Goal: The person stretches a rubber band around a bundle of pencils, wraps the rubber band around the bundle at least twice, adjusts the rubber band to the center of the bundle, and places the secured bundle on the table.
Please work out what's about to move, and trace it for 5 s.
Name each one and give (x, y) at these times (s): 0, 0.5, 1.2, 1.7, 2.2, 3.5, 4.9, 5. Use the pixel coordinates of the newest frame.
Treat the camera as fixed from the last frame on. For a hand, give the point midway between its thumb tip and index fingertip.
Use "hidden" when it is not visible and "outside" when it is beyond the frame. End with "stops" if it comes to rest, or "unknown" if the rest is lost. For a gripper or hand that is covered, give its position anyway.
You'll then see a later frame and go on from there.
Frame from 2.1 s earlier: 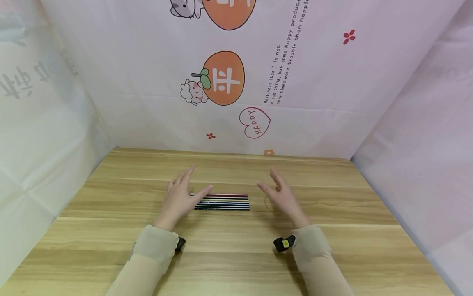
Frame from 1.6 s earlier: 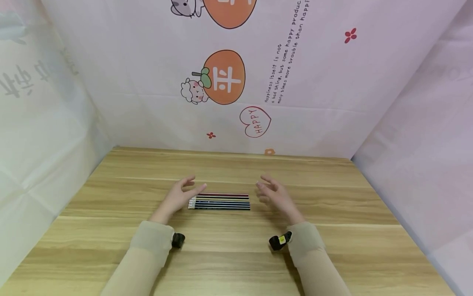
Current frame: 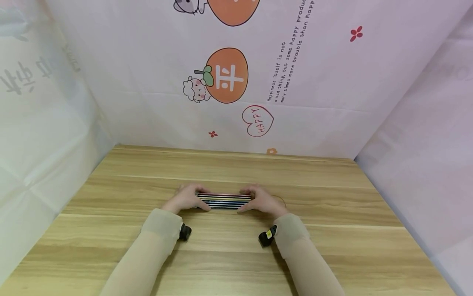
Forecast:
bundle of striped pencils: (222, 201) (224, 200) (224, 200) (224, 202) (225, 202) (227, 200) (235, 194) (235, 194)
left hand: (215, 200) (216, 201) (216, 204) (214, 207) (212, 206) (213, 207) (228, 193) (228, 195)
right hand: (243, 200) (243, 201) (245, 203) (246, 206) (245, 205) (247, 201) (253, 187) (253, 187)

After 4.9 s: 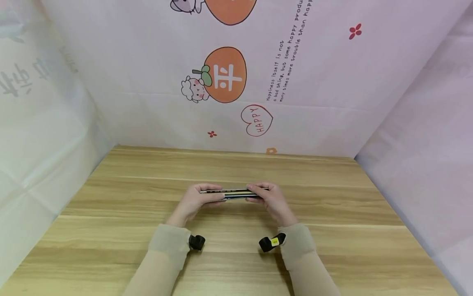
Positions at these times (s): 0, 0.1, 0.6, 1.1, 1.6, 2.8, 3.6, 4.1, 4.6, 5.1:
yellow rubber band: (278, 202) (278, 202) (278, 202) (278, 202) (278, 202) (282, 191) (270, 188) (259, 188) (256, 190) (257, 192)
right hand: (252, 187) (252, 187) (252, 189) (264, 189) (283, 187) (290, 177) (273, 181) (256, 188) (253, 190) (252, 194)

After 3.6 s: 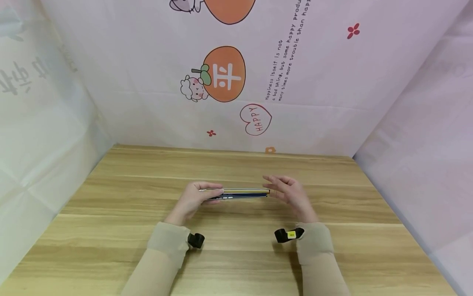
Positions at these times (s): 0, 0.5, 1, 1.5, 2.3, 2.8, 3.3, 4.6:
bundle of striped pencils: (234, 193) (233, 193) (235, 192) (237, 192) (246, 191) (241, 180) (239, 184) (238, 191)
yellow rubber band: (269, 187) (258, 187) (255, 188) (256, 191) (264, 189) (256, 175) (259, 177) (262, 182)
left hand: (227, 190) (226, 189) (225, 187) (227, 188) (236, 188) (229, 180) (228, 181) (236, 191)
right hand: (272, 179) (255, 187) (252, 188) (251, 193) (265, 173) (270, 171) (264, 172) (260, 176)

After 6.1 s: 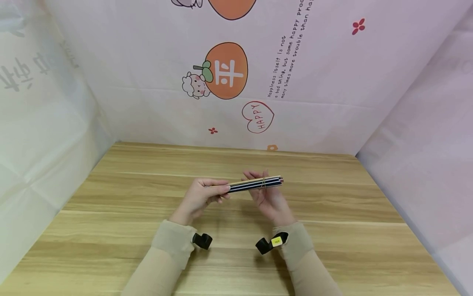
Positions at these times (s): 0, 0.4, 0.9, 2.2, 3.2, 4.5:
bundle of striped pencils: (247, 186) (244, 180) (244, 178) (233, 184) (236, 185) (243, 184)
yellow rubber band: (263, 183) (260, 175) (261, 171) (255, 182) (257, 183) (260, 183)
left hand: (235, 186) (233, 182) (232, 179) (224, 180) (227, 183) (231, 185)
right hand: (263, 170) (267, 167) (278, 162) (260, 184) (262, 183) (265, 184)

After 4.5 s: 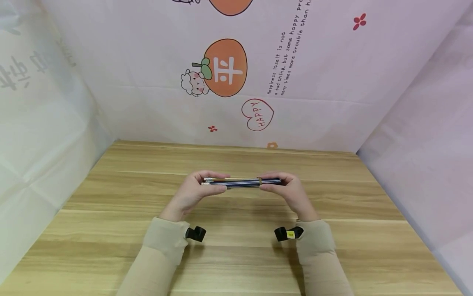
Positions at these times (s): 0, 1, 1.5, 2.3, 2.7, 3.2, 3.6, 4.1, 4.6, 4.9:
yellow rubber band: (260, 182) (259, 186) (259, 186) (257, 186) (254, 187) (250, 187) (249, 187) (250, 191) (253, 183) (248, 180)
left hand: (231, 184) (237, 185) (238, 186) (239, 186) (242, 188) (237, 184) (239, 186) (243, 189) (229, 176) (223, 173)
right hand: (264, 182) (259, 186) (256, 189) (256, 187) (247, 190) (258, 187) (268, 179) (266, 181) (272, 178) (275, 178)

